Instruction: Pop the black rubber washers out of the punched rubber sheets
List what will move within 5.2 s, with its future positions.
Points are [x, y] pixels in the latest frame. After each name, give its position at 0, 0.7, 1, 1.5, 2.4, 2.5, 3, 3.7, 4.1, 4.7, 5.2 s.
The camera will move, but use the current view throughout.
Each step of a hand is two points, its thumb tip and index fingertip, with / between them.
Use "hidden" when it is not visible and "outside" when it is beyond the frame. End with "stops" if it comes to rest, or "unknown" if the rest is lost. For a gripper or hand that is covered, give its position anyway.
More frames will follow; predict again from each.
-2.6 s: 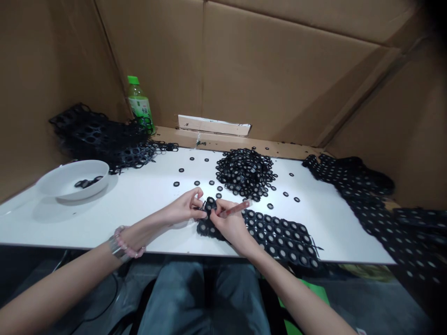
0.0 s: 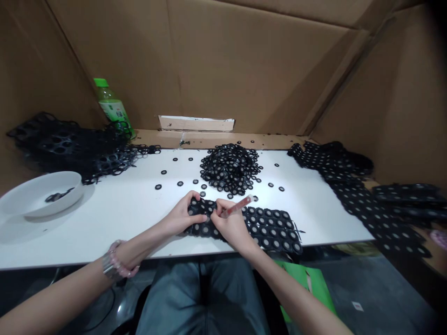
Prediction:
pink pen-shaped craft knife: [236, 207] [262, 208] [257, 207] [251, 210] [264, 210] [264, 209] [264, 211] [264, 209] [272, 212] [271, 214] [282, 212]
left hand: [207, 215]/[200, 202] [221, 219]/[214, 191] [219, 219]/[216, 193] [216, 219]/[214, 197] [229, 228]/[222, 207] [229, 230]/[219, 213] [227, 227]/[229, 215] [227, 226]/[228, 210] [239, 228]/[229, 223] [237, 227]/[229, 223] [237, 225]/[234, 224]
right hand: [217, 213]/[223, 218] [232, 207]/[242, 214] [230, 210]/[239, 216] [226, 213]/[234, 220] [235, 212]/[246, 218] [236, 212]/[247, 219] [237, 215]/[246, 222] [237, 215]/[247, 220] [244, 214]/[256, 222] [245, 217]/[254, 224] [253, 212]/[266, 218]

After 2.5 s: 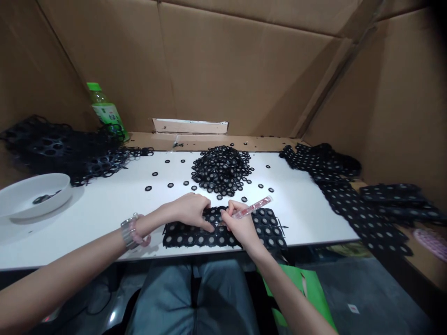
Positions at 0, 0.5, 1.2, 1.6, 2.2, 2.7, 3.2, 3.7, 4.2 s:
pink pen-shaped craft knife: [249, 209] [249, 211] [249, 209] [257, 212] [256, 214] [266, 212] [270, 213] [268, 215] [261, 221]
left hand: [215, 230]/[207, 214] [213, 228]/[216, 216] [213, 226]/[216, 211] [224, 229]/[216, 223] [222, 227]/[216, 224] [223, 226]/[220, 224] [232, 224]/[222, 222] [234, 227]/[218, 216] [232, 225]/[223, 215]
right hand: [222, 212]/[232, 219] [223, 216]/[231, 222] [223, 215]/[232, 221] [231, 215]/[241, 222] [231, 217]/[239, 224] [239, 213]/[250, 219] [244, 215]/[253, 220] [243, 217]/[252, 222] [240, 219]/[247, 226]

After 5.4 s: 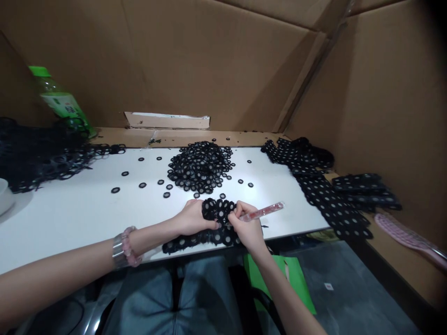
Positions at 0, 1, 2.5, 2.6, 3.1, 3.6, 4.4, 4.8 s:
black punched rubber sheet: [214, 226] [216, 225] [218, 227] [210, 226] [209, 230] [209, 231] [204, 225] [203, 226]
pink pen-shaped craft knife: [260, 213] [268, 215] [279, 219] [276, 219] [277, 219] [275, 221] [264, 206] [257, 214]
left hand: [219, 225]/[214, 220] [218, 222]/[222, 219] [223, 226]/[224, 207] [221, 223]/[217, 203] [237, 235]/[230, 216] [238, 232]/[233, 222] [229, 221]/[231, 208] [231, 219]/[232, 211]
right hand: [231, 216]/[239, 221] [238, 215]/[248, 221] [246, 213]/[257, 222] [246, 214]/[256, 224] [245, 216]/[256, 224] [245, 219]/[256, 227] [236, 209]/[245, 214] [234, 210]/[243, 218]

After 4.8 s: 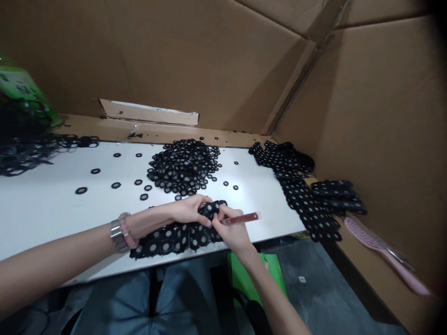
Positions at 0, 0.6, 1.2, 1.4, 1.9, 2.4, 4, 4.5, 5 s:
black punched rubber sheet: [182, 233] [182, 234] [181, 235] [180, 235] [180, 235] [180, 234] [231, 222] [155, 227] [150, 224]
pink pen-shaped craft knife: [239, 220] [257, 223] [250, 225] [248, 226] [248, 226] [246, 227] [341, 311] [216, 250] [138, 196]
left hand: [212, 225]/[215, 216] [216, 233]/[200, 221] [212, 231]/[199, 225] [211, 231]/[200, 226] [212, 227]/[203, 225] [211, 227]/[207, 227] [293, 149]/[270, 153] [97, 230]/[90, 234] [87, 225]/[81, 236]
right hand: [216, 215]/[224, 224] [228, 217]/[237, 228] [223, 219]/[231, 229] [221, 219]/[230, 230] [224, 212]/[226, 229] [222, 213]/[225, 230] [373, 301]/[360, 327] [178, 215]/[174, 236] [102, 211]/[112, 215]

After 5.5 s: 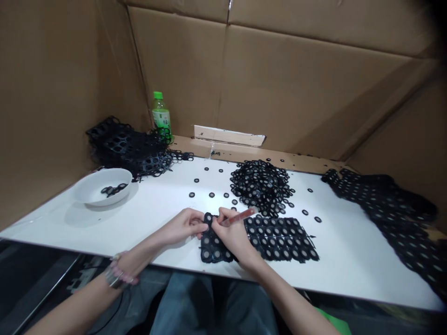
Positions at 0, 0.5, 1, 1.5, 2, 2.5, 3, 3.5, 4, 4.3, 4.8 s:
pink pen-shaped craft knife: [237, 218] [250, 202] [241, 202] [250, 203] [252, 203] [246, 205] [260, 202] [255, 203] [259, 202] [268, 203] [260, 208]
left hand: [212, 227]/[209, 234] [215, 214]/[206, 223] [208, 213]/[202, 224] [208, 215]/[203, 226] [215, 222]/[216, 219] [216, 218]/[216, 222] [219, 216]/[219, 216] [222, 219]/[225, 214] [226, 215]/[223, 211] [238, 217]/[233, 225] [235, 215]/[235, 223]
right hand: [215, 219]/[223, 227] [225, 199]/[234, 207] [219, 208]/[225, 212] [226, 201]/[235, 207] [228, 205]/[236, 211] [224, 209]/[232, 214] [237, 202]/[246, 208] [235, 207]/[243, 212] [237, 205]/[245, 211] [245, 204]/[254, 211] [240, 209]/[248, 215]

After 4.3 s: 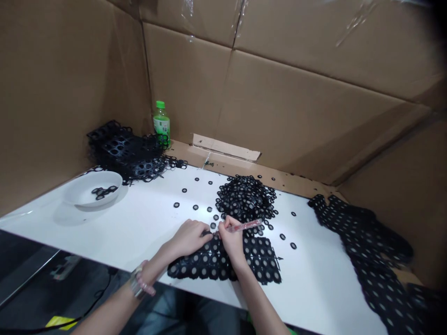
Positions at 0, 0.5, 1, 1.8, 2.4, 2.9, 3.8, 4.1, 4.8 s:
pink pen-shaped craft knife: [243, 226] [234, 229] [249, 229] [258, 230] [255, 231] [256, 231] [250, 235] [259, 232] [261, 233]
left hand: [213, 235]/[207, 242] [210, 233]/[209, 240] [218, 235]/[216, 243] [217, 232]/[214, 240] [224, 236]/[221, 242] [225, 235]/[223, 242] [226, 237]/[221, 245] [224, 238]/[221, 244] [230, 238]/[227, 242]
right hand: [222, 224]/[228, 231] [216, 227]/[221, 235] [229, 226]/[235, 234] [237, 225]/[244, 233] [235, 230]/[241, 237] [236, 227]/[242, 236] [232, 230]/[239, 240] [239, 226]/[246, 236] [241, 230]/[248, 238]

